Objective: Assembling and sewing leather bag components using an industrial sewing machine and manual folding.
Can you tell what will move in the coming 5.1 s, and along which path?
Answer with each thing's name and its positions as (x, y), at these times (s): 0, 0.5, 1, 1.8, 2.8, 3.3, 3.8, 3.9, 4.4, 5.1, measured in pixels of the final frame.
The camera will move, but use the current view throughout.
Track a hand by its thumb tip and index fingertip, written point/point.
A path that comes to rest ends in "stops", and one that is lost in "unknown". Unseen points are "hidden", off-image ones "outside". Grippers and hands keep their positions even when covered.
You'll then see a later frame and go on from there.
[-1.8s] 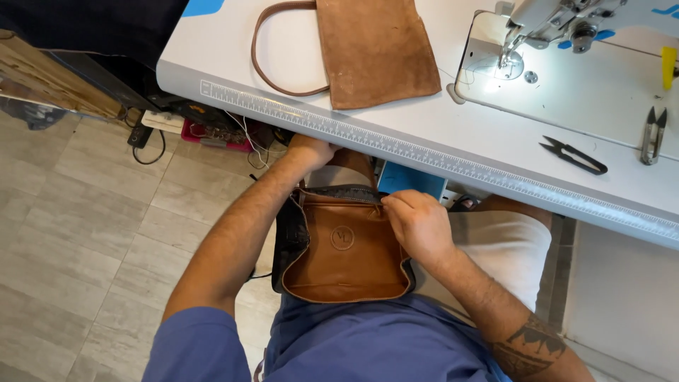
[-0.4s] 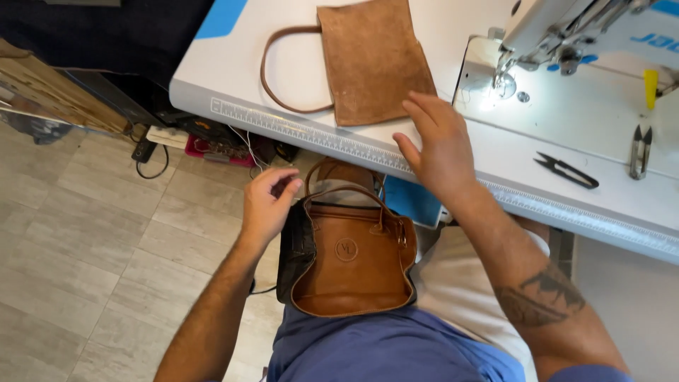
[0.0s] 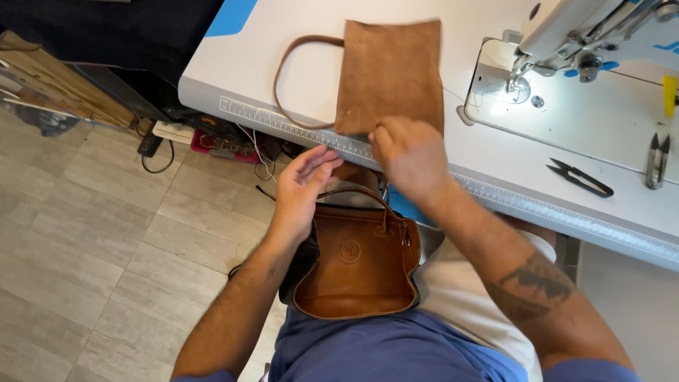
brown suede panel with handle: (389, 76) (362, 245) (363, 271) (379, 290) (369, 280) (370, 276) (362, 268) (359, 262) (359, 260) (370, 265)
left hand: (331, 166)/(327, 147) (321, 227)/(328, 193) (335, 242)/(355, 207) (335, 266)/(328, 261) (345, 213)/(353, 201) (350, 197)/(354, 192) (336, 170)/(328, 164) (337, 171)/(327, 164) (304, 196)/(307, 184) (319, 245)/(307, 186)
right hand: (377, 137)/(377, 134) (397, 236)/(397, 227) (421, 222)/(423, 190) (428, 263)/(421, 260) (425, 249)/(423, 245) (424, 242)/(424, 238) (418, 242)/(422, 218) (416, 245)/(424, 215) (431, 253)/(429, 238) (425, 268)/(425, 239)

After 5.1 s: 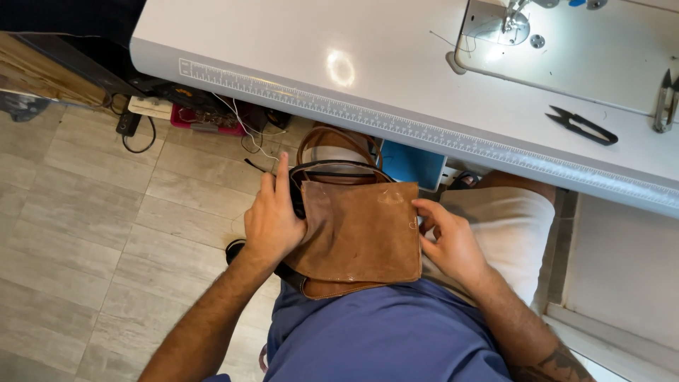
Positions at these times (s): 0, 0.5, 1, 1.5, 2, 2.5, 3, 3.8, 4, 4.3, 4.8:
brown suede panel with handle: (355, 233) (351, 230) (352, 230) (356, 226) (357, 229) (344, 238) (280, 201) outside outside (380, 29) (379, 12)
black and tan leather bag body: (334, 228) (332, 224) (344, 226) (338, 226) (342, 226) (336, 231) (275, 186) (345, 67) stops
left hand: (300, 216)/(283, 153) (258, 210)/(269, 160) (277, 250)/(271, 189) (267, 265)/(277, 189) (283, 231)/(295, 171) (287, 209)/(282, 185) (180, 187)/(165, 132) (279, 100)/(262, 67) outside outside outside
right hand: (414, 233)/(413, 203) (425, 225)/(414, 205) (407, 247)/(418, 191) (438, 227)/(439, 183) (418, 243)/(427, 194) (418, 248)/(415, 209) (406, 158)/(407, 166) (476, 54)/(476, 30) (508, 114)/(504, 105) (583, 118)/(606, 93) (567, 137)/(584, 111)

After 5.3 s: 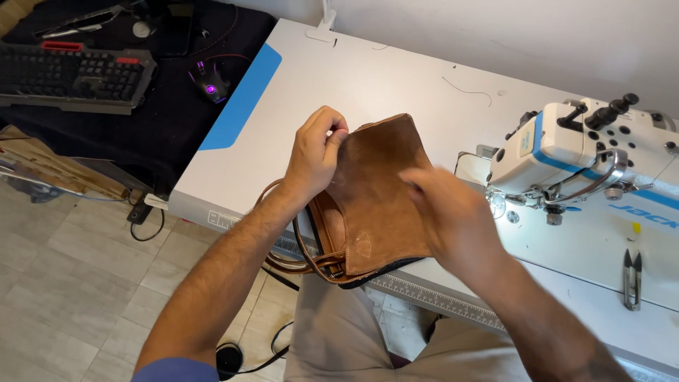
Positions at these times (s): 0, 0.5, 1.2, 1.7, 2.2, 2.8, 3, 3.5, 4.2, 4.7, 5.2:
brown suede panel with handle: (380, 193) (374, 199) (375, 200) (373, 191) (385, 195) (382, 195) (384, 198) (376, 198) (379, 201) (379, 207) (380, 209)
black thread snips: (465, 224) (365, 139) (362, 146) (406, 174) (466, 242) (411, 217) (376, 170) (363, 163) (358, 171) (359, 175) (360, 176)
left hand: (347, 125)/(343, 133) (351, 127)/(348, 136) (353, 127)/(349, 136) (263, 108)/(266, 112) (326, 193)/(319, 153) (336, 181)/(322, 134) (335, 180)/(321, 140) (338, 175)/(307, 138) (344, 179)/(327, 141) (346, 186)/(333, 141) (346, 187)/(329, 140)
right hand: (412, 190)/(401, 180) (362, 144)/(377, 139) (357, 150)/(371, 145) (392, 177)/(406, 173) (450, 244)/(451, 233) (400, 226)/(401, 214) (369, 181)/(373, 164) (355, 167)/(356, 161) (356, 176)/(368, 162) (361, 181)/(376, 164) (360, 183)/(376, 166)

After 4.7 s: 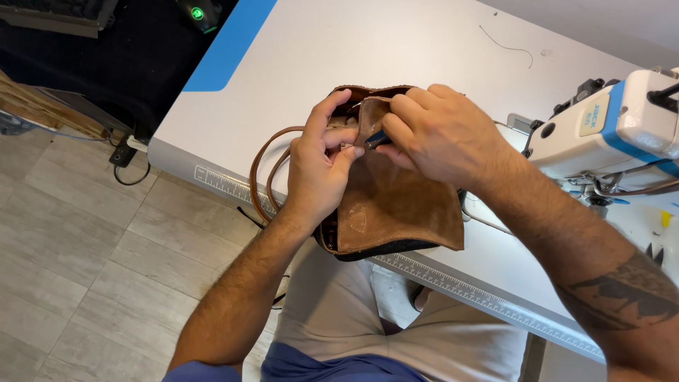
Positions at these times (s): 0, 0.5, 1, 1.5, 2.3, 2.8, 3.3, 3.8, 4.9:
black thread snips: (378, 139) (378, 140) (387, 134) (383, 138) (389, 138) (475, 136) (502, 226) (500, 224) (495, 215)
left hand: (361, 151)/(351, 94) (360, 152)/(347, 92) (358, 152)/(345, 93) (360, 154)/(351, 93) (357, 154)/(345, 89) (343, 129)/(350, 96) (432, 167)/(432, 164) (453, 161)/(442, 169) (452, 147)/(448, 147)
right hand: (380, 147)/(399, 127) (377, 148)/(399, 129) (388, 141)/(404, 123) (381, 146)/(399, 127) (387, 144)/(404, 131) (453, 135)/(462, 136) (490, 221)/(488, 218) (488, 220)/(490, 220) (485, 212)/(489, 212)

